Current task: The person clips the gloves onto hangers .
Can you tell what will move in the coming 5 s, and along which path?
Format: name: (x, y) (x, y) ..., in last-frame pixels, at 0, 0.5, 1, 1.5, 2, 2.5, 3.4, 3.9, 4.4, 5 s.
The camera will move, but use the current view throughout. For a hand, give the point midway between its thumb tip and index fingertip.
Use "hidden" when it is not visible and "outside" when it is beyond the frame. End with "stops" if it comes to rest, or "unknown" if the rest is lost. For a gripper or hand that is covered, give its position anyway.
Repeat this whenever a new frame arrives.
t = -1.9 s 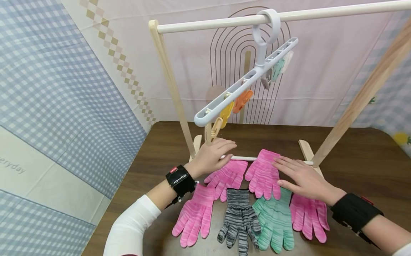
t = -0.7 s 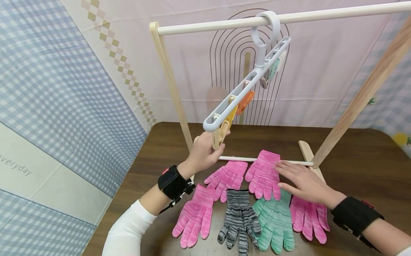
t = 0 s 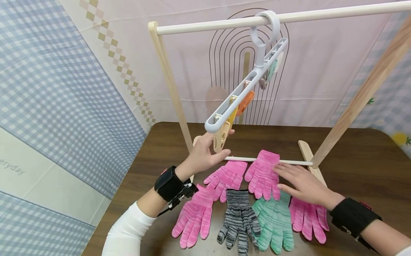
left hand: (232, 138) (234, 139) (231, 135) (233, 137) (230, 128) (227, 120) (228, 124) stops
right hand: (277, 178) (276, 180) (275, 183) (275, 183) (276, 186) (276, 186) (276, 188) (275, 190) (275, 191) (275, 202)

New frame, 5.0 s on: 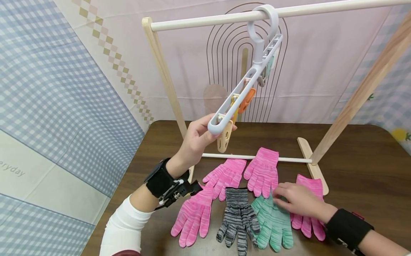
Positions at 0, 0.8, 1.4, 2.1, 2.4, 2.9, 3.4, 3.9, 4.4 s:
right hand: (274, 200) (275, 207) (275, 206) (276, 196) (277, 196) (280, 198) (283, 194) (285, 197) (282, 199)

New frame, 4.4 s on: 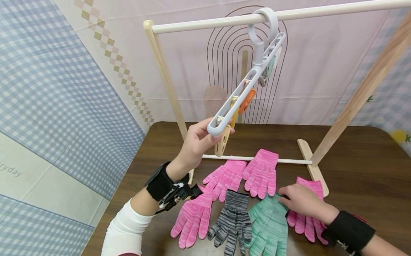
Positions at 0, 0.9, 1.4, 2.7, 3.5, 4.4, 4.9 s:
mint green knit glove: (268, 226) (266, 221) (270, 212) (261, 187) (254, 183) (248, 184) (242, 187)
right hand: (282, 200) (276, 198) (271, 187) (268, 171) (263, 166) (257, 167) (252, 169)

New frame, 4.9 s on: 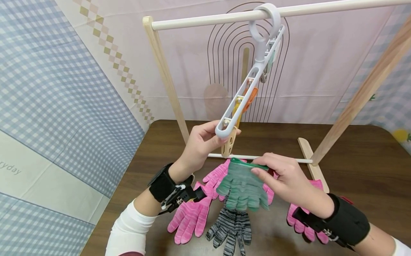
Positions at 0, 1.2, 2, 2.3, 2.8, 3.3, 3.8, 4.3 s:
mint green knit glove: (243, 186) (239, 188) (241, 186) (240, 186) (241, 187) (242, 183) (240, 181) (236, 176)
left hand: (232, 131) (235, 134) (239, 135) (240, 135) (240, 135) (240, 134) (240, 132) (237, 131)
right hand: (253, 168) (249, 171) (244, 167) (242, 165) (241, 163) (243, 159) (242, 159) (245, 161)

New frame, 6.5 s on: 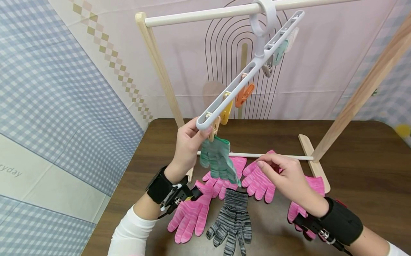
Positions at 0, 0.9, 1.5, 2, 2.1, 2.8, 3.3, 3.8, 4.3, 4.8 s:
left hand: (213, 122) (203, 115) (198, 111) (196, 108) (196, 107) (193, 110) (189, 111) (186, 112) (183, 116) (181, 127)
right hand: (261, 165) (260, 166) (260, 168) (260, 169) (260, 170) (260, 173) (260, 174) (261, 173) stops

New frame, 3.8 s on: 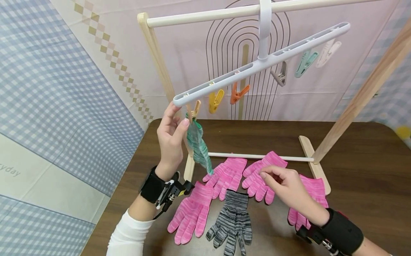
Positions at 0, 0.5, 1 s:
left hand: (186, 113) (183, 117) (181, 128)

